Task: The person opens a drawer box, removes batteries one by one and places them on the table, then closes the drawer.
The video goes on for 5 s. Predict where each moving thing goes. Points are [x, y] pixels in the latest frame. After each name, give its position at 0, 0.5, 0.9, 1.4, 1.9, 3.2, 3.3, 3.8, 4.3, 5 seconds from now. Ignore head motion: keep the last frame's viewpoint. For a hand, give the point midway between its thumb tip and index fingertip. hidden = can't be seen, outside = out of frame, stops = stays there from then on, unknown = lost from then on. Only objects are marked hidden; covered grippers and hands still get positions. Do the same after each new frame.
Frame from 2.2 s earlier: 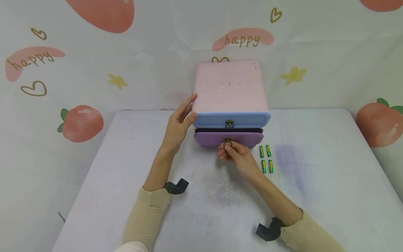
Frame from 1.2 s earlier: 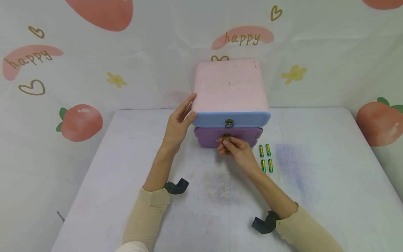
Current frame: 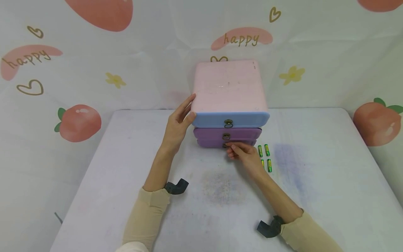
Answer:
purple drawer with brass ring pull: [225, 144] [225, 144] [225, 144] [225, 144] [226, 144] [226, 144] [226, 145] [226, 147] [227, 151] [227, 155]
right hand: [228, 146] [230, 147] [231, 148] [229, 149] [227, 150] [221, 153] [221, 154] [222, 159] [222, 164] [223, 173]

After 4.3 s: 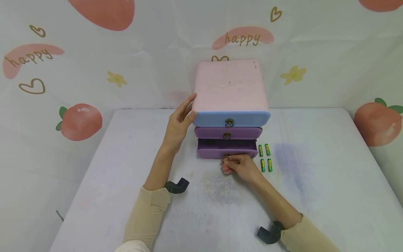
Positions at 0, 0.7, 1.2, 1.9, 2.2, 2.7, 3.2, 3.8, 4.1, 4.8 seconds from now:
purple drawer with brass ring pull: [227, 150] [228, 154] [228, 157] [228, 159] stops
right hand: [223, 164] [224, 172] [225, 178] [225, 185] [225, 187] [224, 188] [227, 189] [231, 191] [229, 194] [227, 189]

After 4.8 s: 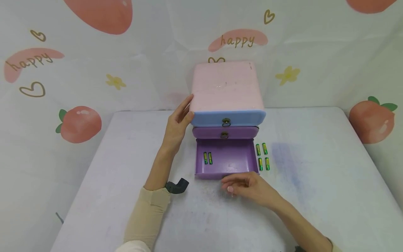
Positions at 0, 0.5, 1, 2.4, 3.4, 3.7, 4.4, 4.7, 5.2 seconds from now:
right hand: [225, 187] [224, 178] [219, 167] [210, 156] stops

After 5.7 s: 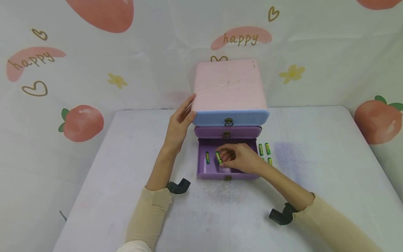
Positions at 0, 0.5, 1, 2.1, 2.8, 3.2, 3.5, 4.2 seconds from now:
green and yellow battery: [219, 158] [229, 159] [237, 160] [259, 164] [267, 172] [268, 176] [268, 178] [267, 180]
right hand: [217, 160] [228, 160] [236, 163] [258, 168] [267, 175] [268, 179] [268, 181] [267, 183]

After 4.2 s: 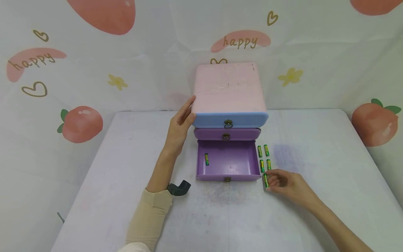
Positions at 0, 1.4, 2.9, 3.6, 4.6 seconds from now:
right hand: [266, 184] [264, 184] [245, 163] [230, 161] [211, 156]

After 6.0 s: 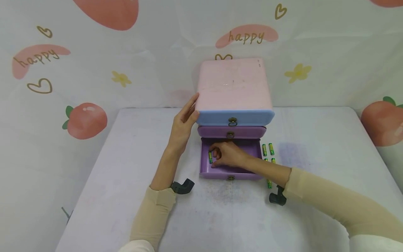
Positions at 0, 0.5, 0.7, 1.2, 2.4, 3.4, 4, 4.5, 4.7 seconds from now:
green and yellow battery: [210, 157] [211, 157] [211, 157] [213, 157] [221, 158] [241, 160] [259, 158] [269, 163] [272, 164]
right hand: [209, 160] [208, 160] [209, 160] [210, 159] [218, 161] [238, 164] [257, 161] [267, 165] [270, 167]

